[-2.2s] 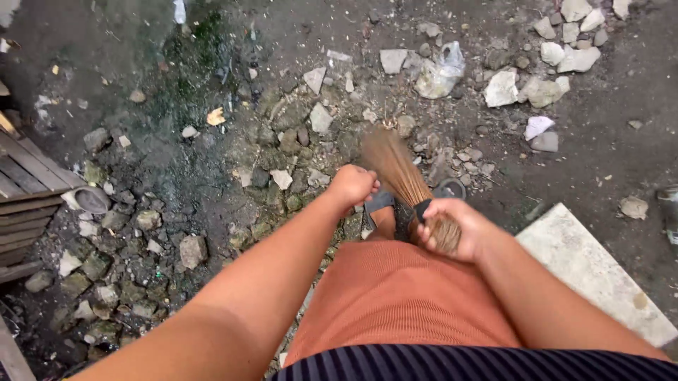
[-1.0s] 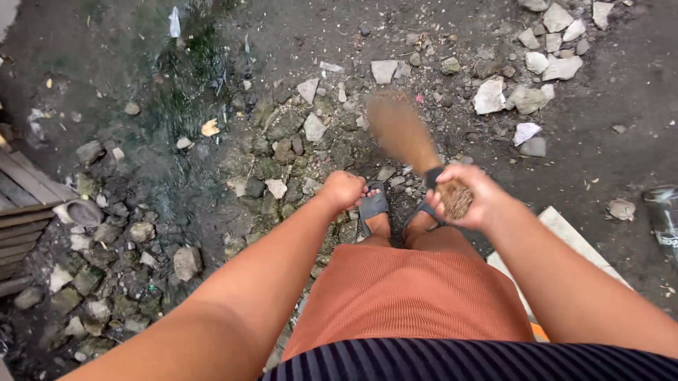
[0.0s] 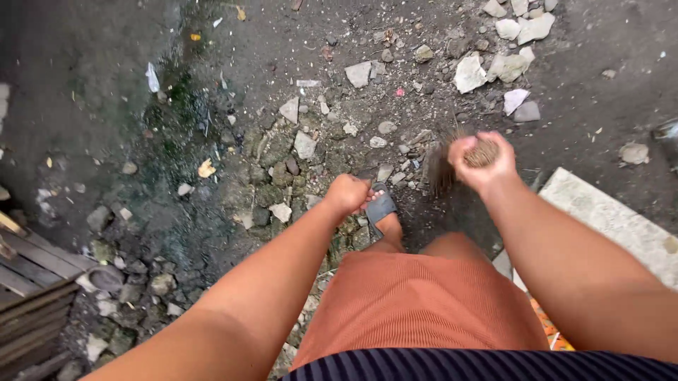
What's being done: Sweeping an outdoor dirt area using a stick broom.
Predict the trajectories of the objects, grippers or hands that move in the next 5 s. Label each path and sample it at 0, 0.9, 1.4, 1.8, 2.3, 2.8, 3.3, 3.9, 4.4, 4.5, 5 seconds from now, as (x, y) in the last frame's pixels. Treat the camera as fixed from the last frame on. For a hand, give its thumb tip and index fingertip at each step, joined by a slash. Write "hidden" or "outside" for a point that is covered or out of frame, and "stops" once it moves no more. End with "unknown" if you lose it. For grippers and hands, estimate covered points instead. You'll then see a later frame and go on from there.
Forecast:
stick broom with black band: (464, 159) (485, 140) (433, 149) (438, 155) (416, 112) (433, 159) (544, 121) (586, 76) (518, 76) (513, 28) (538, 73)
left hand: (370, 181)/(373, 195) (382, 182)/(384, 194) (391, 188)/(389, 202) (395, 194)/(393, 207) (390, 189)/(386, 203) (387, 177)/(387, 190) (422, 160)/(422, 174) (497, 97)/(499, 112) (481, 93)/(487, 105) (479, 93)/(486, 107) (479, 82)/(489, 92)
right hand: (485, 133)/(468, 139) (483, 191)/(492, 164) (444, 215)/(457, 181) (455, 187)/(445, 190) (450, 126)/(425, 131) (450, 147)/(439, 151) (535, 142)/(526, 145) (578, 83)/(566, 93) (533, 57)/(534, 75) outside/(536, 20) (560, 57)/(557, 73)

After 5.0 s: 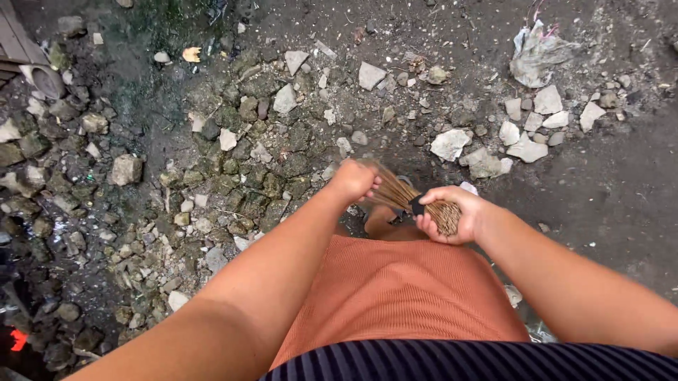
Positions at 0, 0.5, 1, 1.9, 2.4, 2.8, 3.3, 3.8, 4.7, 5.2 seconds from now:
stick broom with black band: (408, 199) (467, 95) (410, 75) (248, 29) (310, 9) outside outside outside outside outside
left hand: (376, 170)/(379, 183) (349, 163)/(352, 176) (288, 110)/(294, 124) (245, 46)/(253, 68) outside outside outside outside outside outside
right hand: (426, 200)/(421, 209) (454, 126)/(456, 132) (422, 91)/(421, 103) (248, 65)/(252, 84) outside outside outside outside outside outside

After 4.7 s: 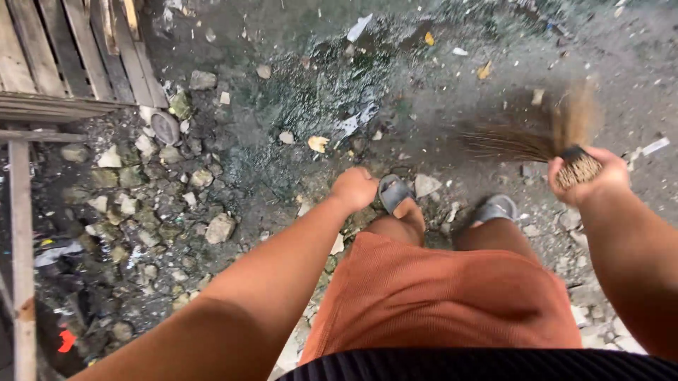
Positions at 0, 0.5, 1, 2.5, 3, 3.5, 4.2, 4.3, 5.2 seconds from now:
stick broom with black band: (561, 140) (442, 94) outside outside outside outside outside outside outside
left hand: (376, 176)/(368, 182) (443, 131)/(430, 141) (515, 59)/(501, 72) outside/(377, 10) outside outside outside outside outside
right hand: (588, 146)/(572, 146) (470, 86)/(453, 103) outside/(631, 1) outside outside outside outside outside outside

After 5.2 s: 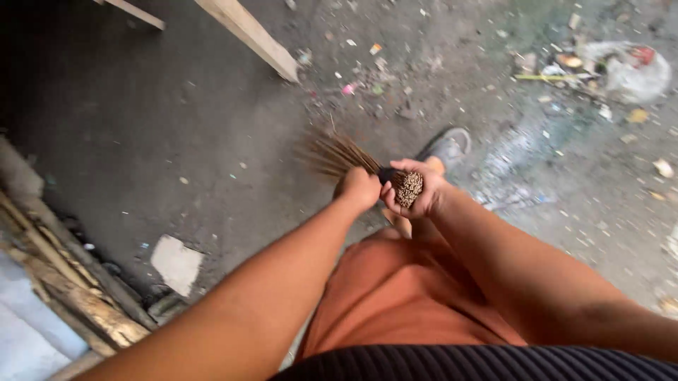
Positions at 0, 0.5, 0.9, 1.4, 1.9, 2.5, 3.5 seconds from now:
stick broom with black band: (366, 167) (510, 78) (490, 64) (395, 36) (477, 14) outside outside
left hand: (375, 177)/(371, 185) (403, 145)/(400, 157) (403, 123)/(398, 138) (390, 96)/(384, 109) (308, 58)/(308, 72) outside outside
right hand: (398, 162)/(388, 175) (507, 111)/(496, 118) (530, 63)/(506, 80) (425, 59)/(411, 76) (487, 27)/(472, 40) (386, 5)/(369, 1) outside

